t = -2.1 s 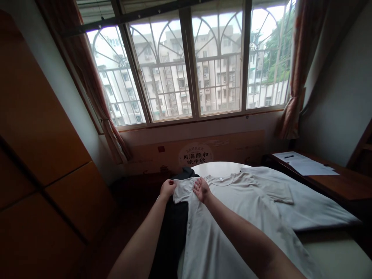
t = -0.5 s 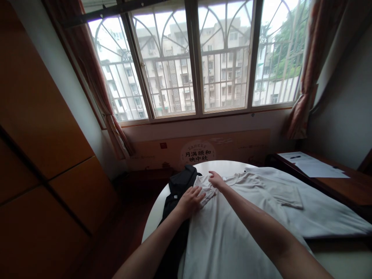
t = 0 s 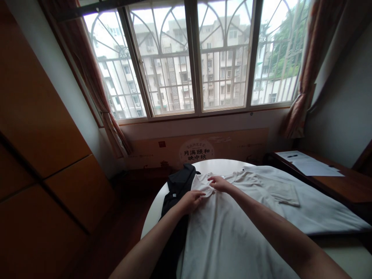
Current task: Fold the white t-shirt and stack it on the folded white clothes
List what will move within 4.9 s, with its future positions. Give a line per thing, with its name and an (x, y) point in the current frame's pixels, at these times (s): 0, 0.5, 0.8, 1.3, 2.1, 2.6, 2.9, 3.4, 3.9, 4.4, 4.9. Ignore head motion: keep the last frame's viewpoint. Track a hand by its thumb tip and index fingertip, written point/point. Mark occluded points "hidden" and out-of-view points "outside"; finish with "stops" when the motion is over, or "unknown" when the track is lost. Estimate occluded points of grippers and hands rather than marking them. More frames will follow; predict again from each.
left hand: (203, 199)/(207, 195) (191, 196)/(199, 189) (193, 203)/(201, 199) (201, 204)/(202, 205) (201, 195)/(200, 184) (209, 187)/(203, 179) (209, 186)/(203, 178) (242, 193)/(244, 183) (254, 170)/(253, 173) (261, 172)/(259, 173) (256, 171)/(254, 172)
right hand: (211, 186)/(207, 182) (213, 189)/(207, 181) (213, 184)/(207, 179) (206, 193)/(200, 193) (215, 171)/(213, 162) (283, 182)/(285, 179) (283, 185)/(288, 182) (284, 181)/(284, 180) (260, 178)/(257, 169) (278, 198)/(272, 186) (275, 195)/(269, 187)

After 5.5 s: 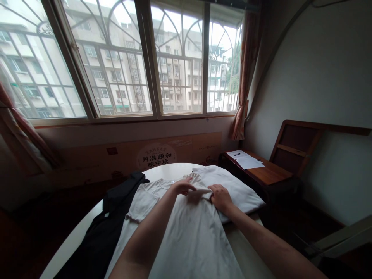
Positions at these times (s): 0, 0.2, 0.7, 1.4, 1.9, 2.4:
left hand: (195, 191)/(194, 178) (194, 190)/(194, 180) (205, 199)/(202, 196) (203, 205)/(205, 207) (204, 206)/(205, 208) (196, 200)/(191, 192)
right hand: (213, 195)/(208, 189) (213, 196)/(208, 190) (211, 197)/(208, 189) (205, 175)/(198, 171) (197, 176)/(198, 175) (208, 187)/(203, 177)

